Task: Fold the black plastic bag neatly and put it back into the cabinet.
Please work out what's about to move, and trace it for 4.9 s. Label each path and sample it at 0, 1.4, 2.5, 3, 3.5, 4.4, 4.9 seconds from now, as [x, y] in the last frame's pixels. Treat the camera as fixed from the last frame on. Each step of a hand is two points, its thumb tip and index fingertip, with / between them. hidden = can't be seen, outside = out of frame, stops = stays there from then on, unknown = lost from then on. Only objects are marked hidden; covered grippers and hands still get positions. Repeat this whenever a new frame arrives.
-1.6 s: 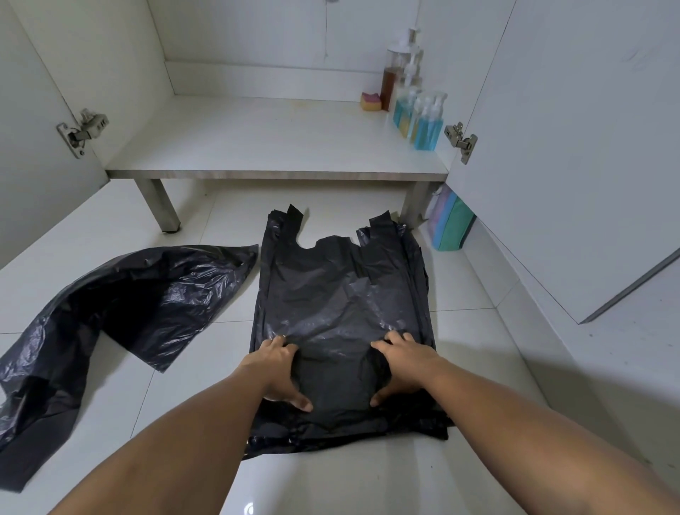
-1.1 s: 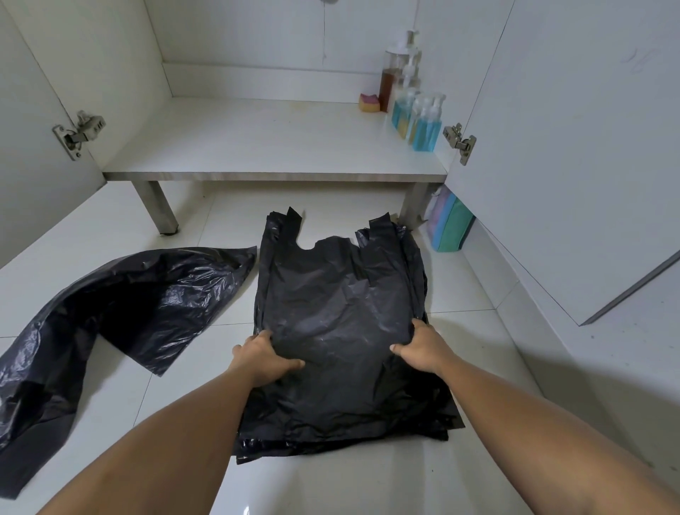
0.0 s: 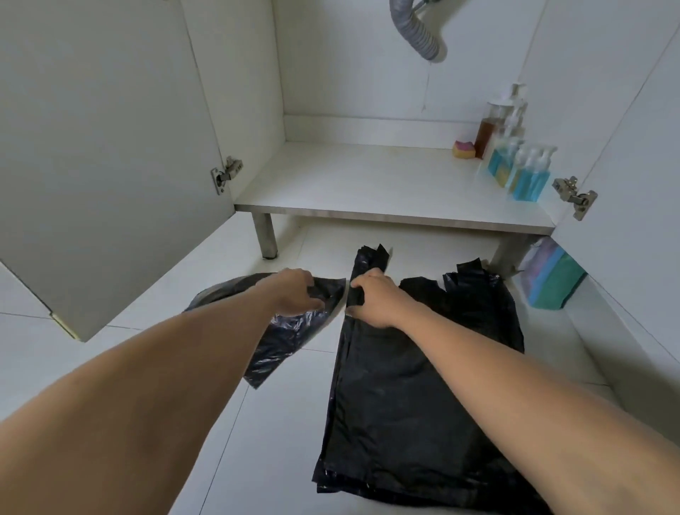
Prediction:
black plastic bag: [274, 324] [273, 303] [448, 298] [425, 363] [413, 363] [426, 363] [428, 359]
left hand: [324, 303]/[309, 287] [326, 231]/[304, 221] [379, 365]/[397, 348] [445, 422]/[383, 407] [369, 446]/[380, 380] [382, 460]/[386, 384] [378, 459]/[380, 393]
right hand: [343, 311]/[351, 282] [360, 265]/[353, 270] [520, 409]/[497, 399] [460, 464]/[489, 432] [449, 436]/[449, 379] [435, 461]/[444, 407] [441, 470]/[441, 408]

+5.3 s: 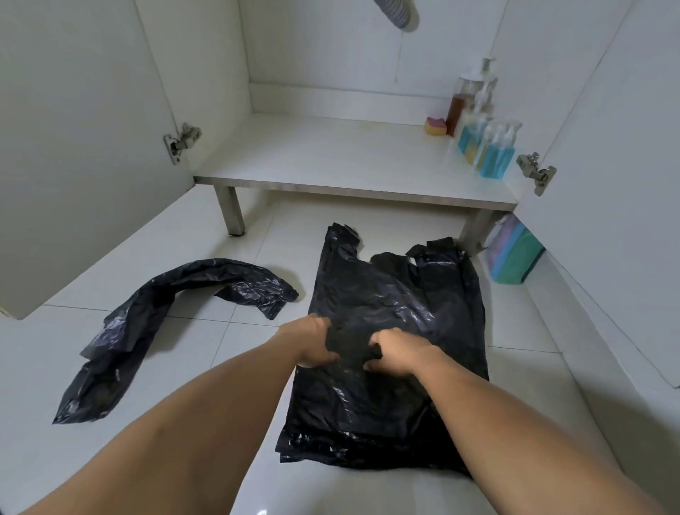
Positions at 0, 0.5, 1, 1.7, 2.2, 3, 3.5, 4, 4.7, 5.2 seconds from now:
black plastic bag: [159, 292] [159, 292] [145, 287] [310, 251] [410, 219] [403, 312] [400, 338] [395, 337] [396, 333] [397, 330]
left hand: [339, 356]/[328, 326] [257, 340]/[246, 315] [243, 325]/[246, 304] [339, 201]/[322, 208] [356, 165]/[359, 174] [339, 390]/[341, 366] [370, 424]/[335, 396] [349, 430]/[350, 366] [389, 351]/[377, 332] [410, 317]/[390, 300]
right hand: [364, 366]/[371, 346] [283, 309]/[284, 294] [269, 309]/[264, 306] [384, 230]/[372, 229] [515, 160]/[496, 145] [474, 392]/[459, 394] [419, 395]/[459, 414] [427, 407]/[439, 368] [407, 370]/[415, 355] [418, 294]/[413, 289]

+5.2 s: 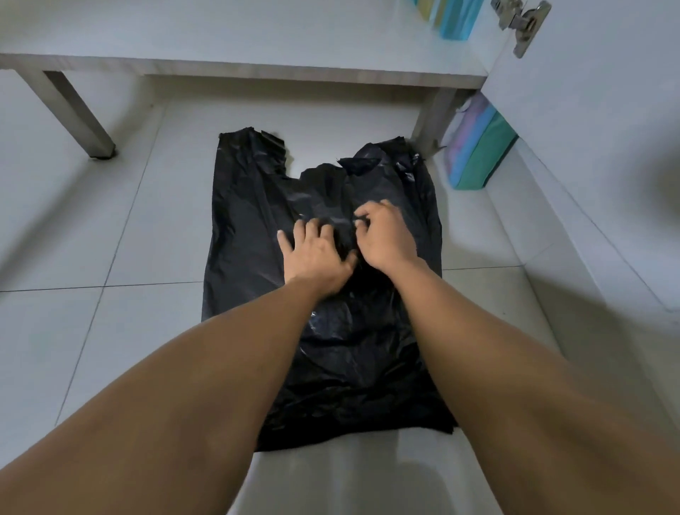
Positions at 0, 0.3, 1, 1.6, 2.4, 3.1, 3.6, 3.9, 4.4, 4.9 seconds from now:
black plastic bag: [335, 271] [326, 271] [333, 244] [331, 227] [333, 240] [334, 245] [335, 239] [339, 250] stops
left hand: [353, 250]/[328, 230] [356, 256]/[323, 239] [357, 258]/[325, 240] [354, 263]/[322, 245] [354, 260]/[322, 243] [357, 258]/[327, 240] [357, 257]/[327, 238] [358, 257]/[328, 238] [326, 221]/[308, 212] [322, 257]/[288, 221]
right hand: [362, 219]/[356, 213] [383, 183]/[389, 171] [413, 107]/[399, 124] [395, 112]/[390, 117] [383, 133]/[393, 125] [376, 182]/[384, 186] [418, 136]/[423, 121] [360, 232]/[363, 220] [361, 235]/[370, 215] [366, 195]/[363, 191]

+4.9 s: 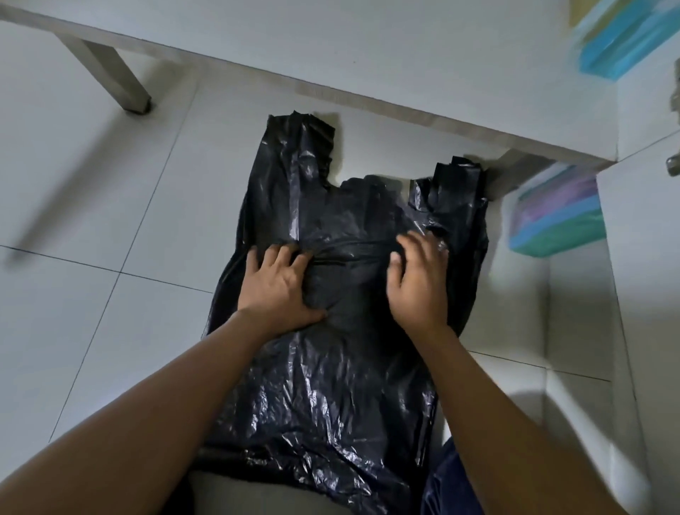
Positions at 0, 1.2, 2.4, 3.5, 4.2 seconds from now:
stack of black plastic bags: [340, 324] [339, 314] [326, 329] [330, 294] [320, 304]
left hand: [330, 309]/[308, 250] [304, 196]/[259, 167] [319, 207]/[334, 198] [295, 180]/[298, 173] [304, 219]/[283, 215]
right hand: [399, 254]/[400, 240] [452, 231]/[476, 228] [419, 246]/[411, 238] [420, 206]/[414, 199] [369, 239]/[386, 223]

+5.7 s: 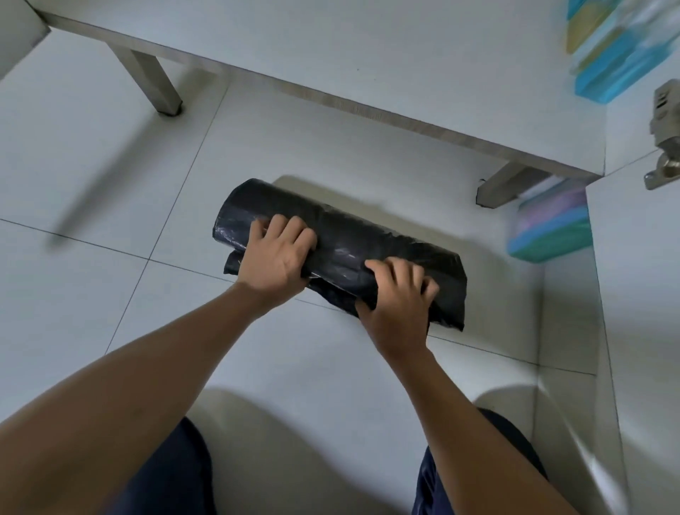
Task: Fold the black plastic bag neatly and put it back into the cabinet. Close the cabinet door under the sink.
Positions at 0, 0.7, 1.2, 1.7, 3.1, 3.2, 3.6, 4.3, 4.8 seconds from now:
stack of black plastic bags: [342, 255] [340, 280] [342, 347] [300, 335] outside outside outside hidden hidden
left hand: [305, 262]/[303, 248] [336, 262]/[315, 233] [343, 331]/[316, 342] [287, 319]/[286, 292] outside outside outside unknown
right hand: [361, 299]/[372, 268] [374, 290]/[391, 281] [360, 335]/[362, 339] [338, 323]/[357, 277] outside outside outside unknown

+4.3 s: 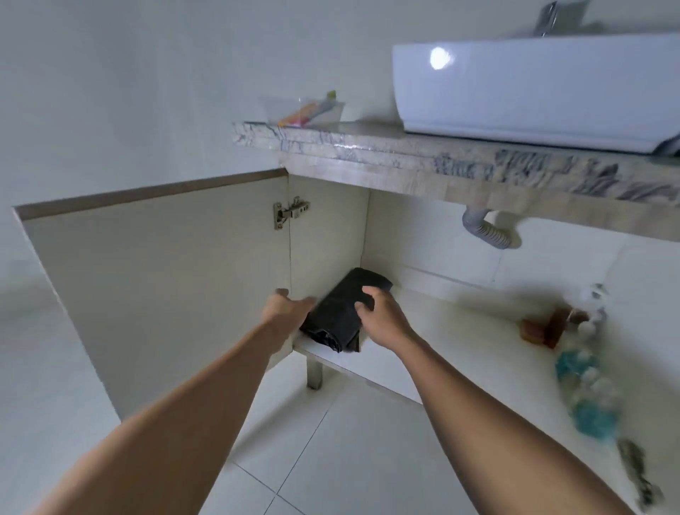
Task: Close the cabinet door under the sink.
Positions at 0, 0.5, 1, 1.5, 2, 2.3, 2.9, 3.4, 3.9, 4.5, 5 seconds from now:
light wood cabinet door: [170, 292] [215, 312] [219, 314] [231, 342] [314, 358] [353, 318] [365, 291] [355, 314] stops
light wood cabinet door: outside outside outside outside outside outside outside outside outside outside [617, 473]
left hand: [315, 295]/[288, 292] [89, 171]/[60, 148] outside [28, 232]/[81, 233] [326, 251]/[375, 239] [396, 248]/[426, 205] [419, 258]/[442, 217] [524, 293]/[515, 235] unknown
right hand: [357, 302]/[363, 287] [227, 197]/[242, 168] [35, 246]/[56, 205] [74, 273]/[67, 247] [371, 253]/[374, 279] [447, 241]/[455, 246] [471, 217]/[472, 224] [626, 274]/[605, 266] unknown

